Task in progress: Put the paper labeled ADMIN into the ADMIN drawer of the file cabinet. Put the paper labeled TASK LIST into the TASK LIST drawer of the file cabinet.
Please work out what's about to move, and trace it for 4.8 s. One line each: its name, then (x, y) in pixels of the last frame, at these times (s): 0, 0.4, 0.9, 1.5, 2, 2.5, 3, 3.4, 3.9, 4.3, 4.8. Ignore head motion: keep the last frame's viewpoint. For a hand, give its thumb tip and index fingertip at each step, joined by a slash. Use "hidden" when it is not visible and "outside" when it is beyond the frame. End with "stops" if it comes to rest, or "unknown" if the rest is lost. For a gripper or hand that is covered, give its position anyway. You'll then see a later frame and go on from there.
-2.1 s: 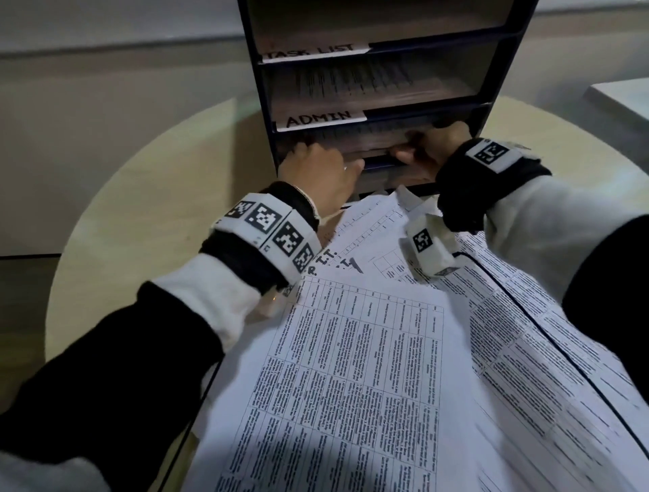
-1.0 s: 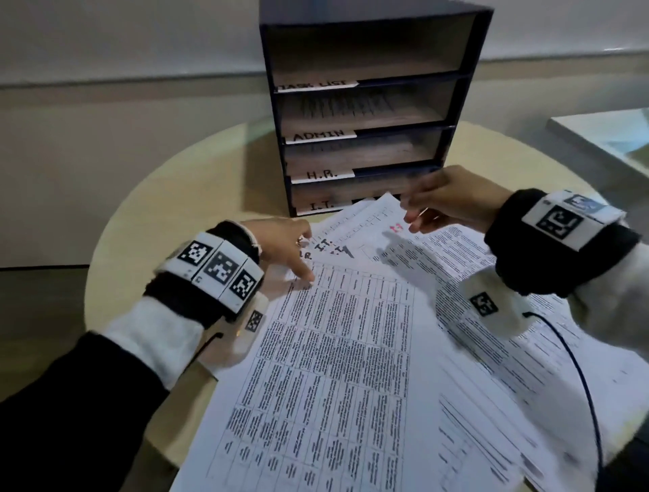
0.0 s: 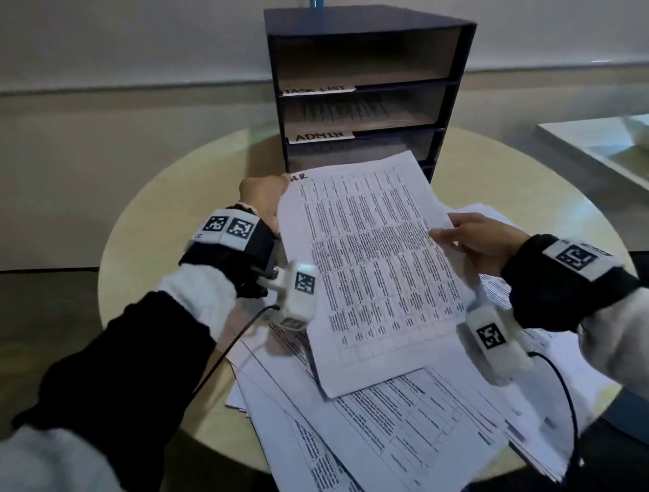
printed table sheet marked H.R.: (377, 262) (387, 210) (366, 175) (359, 157) stops
sheets marked IT in red: (480, 312) (480, 312) (480, 312) (480, 312) (480, 312) (480, 312) (480, 312) (480, 312) (472, 320) (473, 321) (455, 305)
left hand: (290, 173)/(290, 180) (332, 213)/(340, 206) (317, 178)/(318, 178) (337, 177)/(323, 164) (337, 181)/(316, 175) (341, 174)/(315, 164) (378, 241)/(361, 231) (378, 266)/(358, 234) (363, 206)/(363, 227) (365, 263)/(363, 258) (357, 204)/(358, 216)
right hand: (429, 236)/(417, 236) (441, 186)/(436, 192) (428, 186)/(431, 184) (401, 146)/(395, 141) (395, 137)/(401, 150) (390, 157)/(389, 157) (416, 185)/(411, 191) (413, 229)/(409, 225) (421, 234)/(429, 227) (416, 241)/(402, 231) (399, 210)/(396, 203)

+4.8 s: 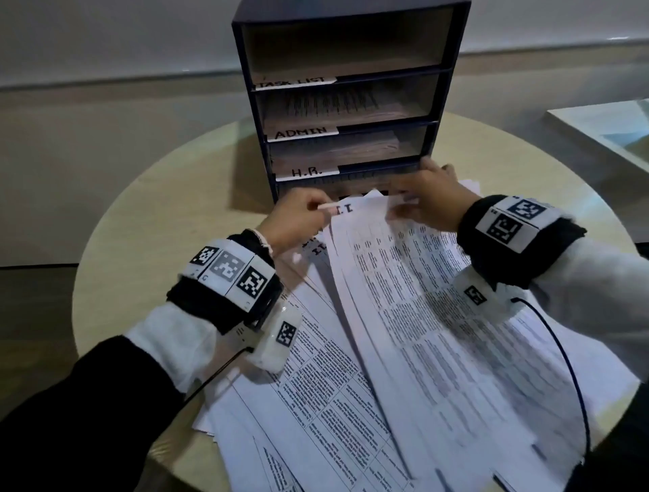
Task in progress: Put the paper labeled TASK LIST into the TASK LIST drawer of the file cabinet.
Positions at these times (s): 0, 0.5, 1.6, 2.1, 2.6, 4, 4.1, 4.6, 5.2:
sheets marked IT in red: (446, 314) (375, 183) (379, 263) (376, 251) (364, 224) (350, 211) (354, 211) (361, 217) hidden
left hand: (339, 208)/(339, 222) (301, 134)/(302, 126) (300, 238)/(321, 227) (302, 228)/(307, 221) (300, 212)/(304, 206) (297, 208)/(305, 204) (298, 207)/(306, 206) (316, 198)/(317, 206) (360, 253)/(332, 217)
right hand: (386, 213)/(383, 205) (418, 98)/(484, 67) (438, 192)/(425, 181) (438, 238)/(429, 231) (443, 235)/(432, 229) (412, 199)/(408, 185) (406, 199)/(405, 189) (397, 202)/(395, 202) (406, 259)/(420, 211)

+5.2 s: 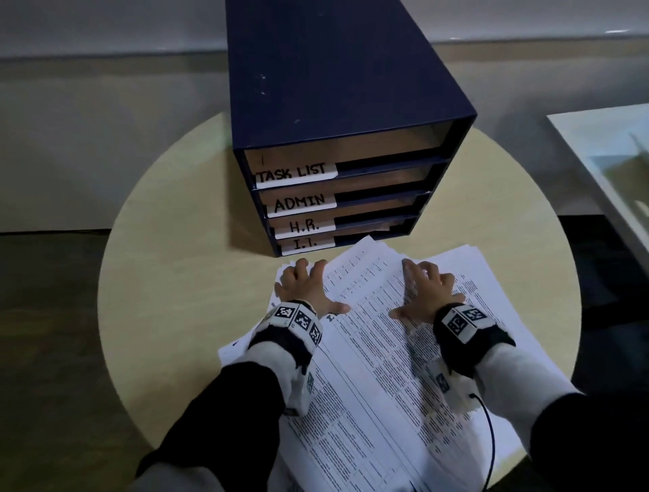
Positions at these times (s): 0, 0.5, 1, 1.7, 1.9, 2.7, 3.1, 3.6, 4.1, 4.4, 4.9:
sheets marked I.T. in black: (416, 380) (401, 382) (391, 375) (393, 379) (389, 374) (380, 268) (398, 258) (364, 302) (358, 287) (364, 273) (343, 241)
left hand: (349, 308)/(324, 262) (337, 288)/(338, 273) (334, 323)/(320, 284) (317, 275)/(321, 262) (312, 273)/(326, 271) (317, 218)/(324, 209) (339, 220)/(336, 207) (303, 260)/(302, 253) (291, 247)/(278, 251) (297, 245)/(300, 251) (305, 252)/(304, 254)
right hand: (388, 315)/(404, 260) (393, 305)/(429, 278) (380, 330)/(383, 269) (362, 319)/(356, 294) (366, 322)/(367, 309) (439, 220)/(464, 210) (468, 227)/(482, 220) (422, 254)/(423, 239) (406, 303)/(407, 298) (422, 292)/(415, 283) (378, 235)/(384, 227)

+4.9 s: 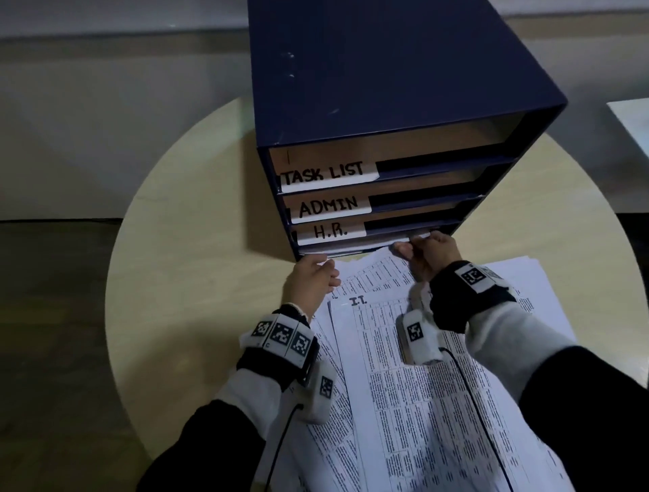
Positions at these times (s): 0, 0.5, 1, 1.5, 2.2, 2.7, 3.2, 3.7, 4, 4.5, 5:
sheets marked IT in black and blue: (421, 401) (421, 401) (421, 401) (431, 394) (434, 397) (428, 365) (414, 280) (425, 242) (404, 265) (385, 300) (379, 277)
left hand: (330, 260)/(329, 261) (331, 255)/(339, 266) (350, 273)/(348, 264) (338, 303)/(361, 313) (348, 317)/(349, 319) (375, 298)/(375, 307) (352, 261)/(360, 246) (356, 246)/(355, 244) (342, 266)/(335, 253) (329, 297)/(326, 290) (321, 246)/(324, 252)
right hand: (413, 241)/(420, 233) (389, 251)/(390, 246) (390, 260)/(385, 247) (397, 342)/(389, 293) (395, 369)/(403, 359) (398, 301)/(399, 291) (503, 272)/(531, 244) (579, 255)/(624, 253) (502, 268)/(518, 257) (452, 300)/(453, 292) (448, 311)/(444, 303)

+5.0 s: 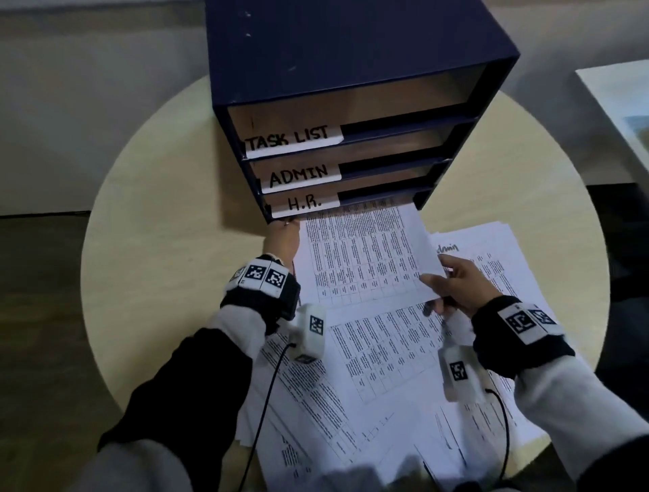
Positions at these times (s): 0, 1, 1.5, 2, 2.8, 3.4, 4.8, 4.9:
sheets marked IT in black and blue: (362, 254) (343, 214) (346, 216) (344, 215) hidden hidden hidden hidden
printed sheet marked H.R.: (390, 355) (390, 355) (390, 355) (390, 355) (408, 389) (357, 294) (358, 219) (360, 218)
left hand: (298, 219)/(302, 226) (297, 238)/(306, 238) (309, 226)/(299, 242) (307, 231)/(309, 231) (321, 308)/(323, 289) (278, 218)/(278, 220) (299, 203)/(303, 216) (305, 209)/(303, 213)
right hand: (421, 275)/(418, 268) (396, 212)/(385, 206) (380, 214)/(386, 214) (374, 223)/(368, 218) (360, 303)/(349, 248) (414, 242)/(424, 238) (419, 223)/(417, 220) (420, 223)/(419, 220)

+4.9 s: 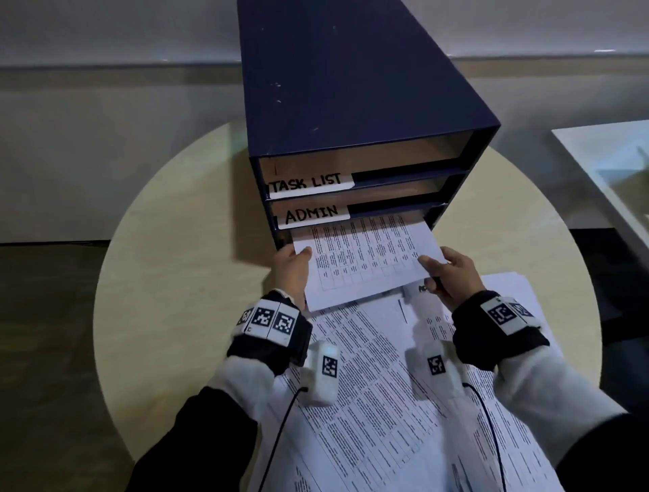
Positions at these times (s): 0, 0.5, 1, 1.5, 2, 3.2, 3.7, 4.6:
printed sheet marked H.R.: (365, 254) (352, 231) (356, 230) hidden hidden hidden hidden hidden
sheets marked admin: (502, 406) (502, 406) (502, 406) (502, 406) (515, 402) (445, 371) (387, 435) (392, 443)
left hand: (315, 245)/(311, 248) (315, 250)/(316, 245) (316, 239)/(325, 251) (354, 286)/(350, 274) (352, 355)/(342, 281) (372, 280)/(361, 252) (349, 329)/(333, 333) (326, 296)/(338, 305)
right hand: (420, 259)/(419, 256) (396, 222)/(399, 213) (393, 224)/(387, 226) (425, 285)/(417, 274) (423, 337)/(422, 281) (407, 209)/(398, 165) (379, 329)/(374, 297) (357, 345)/(374, 345)

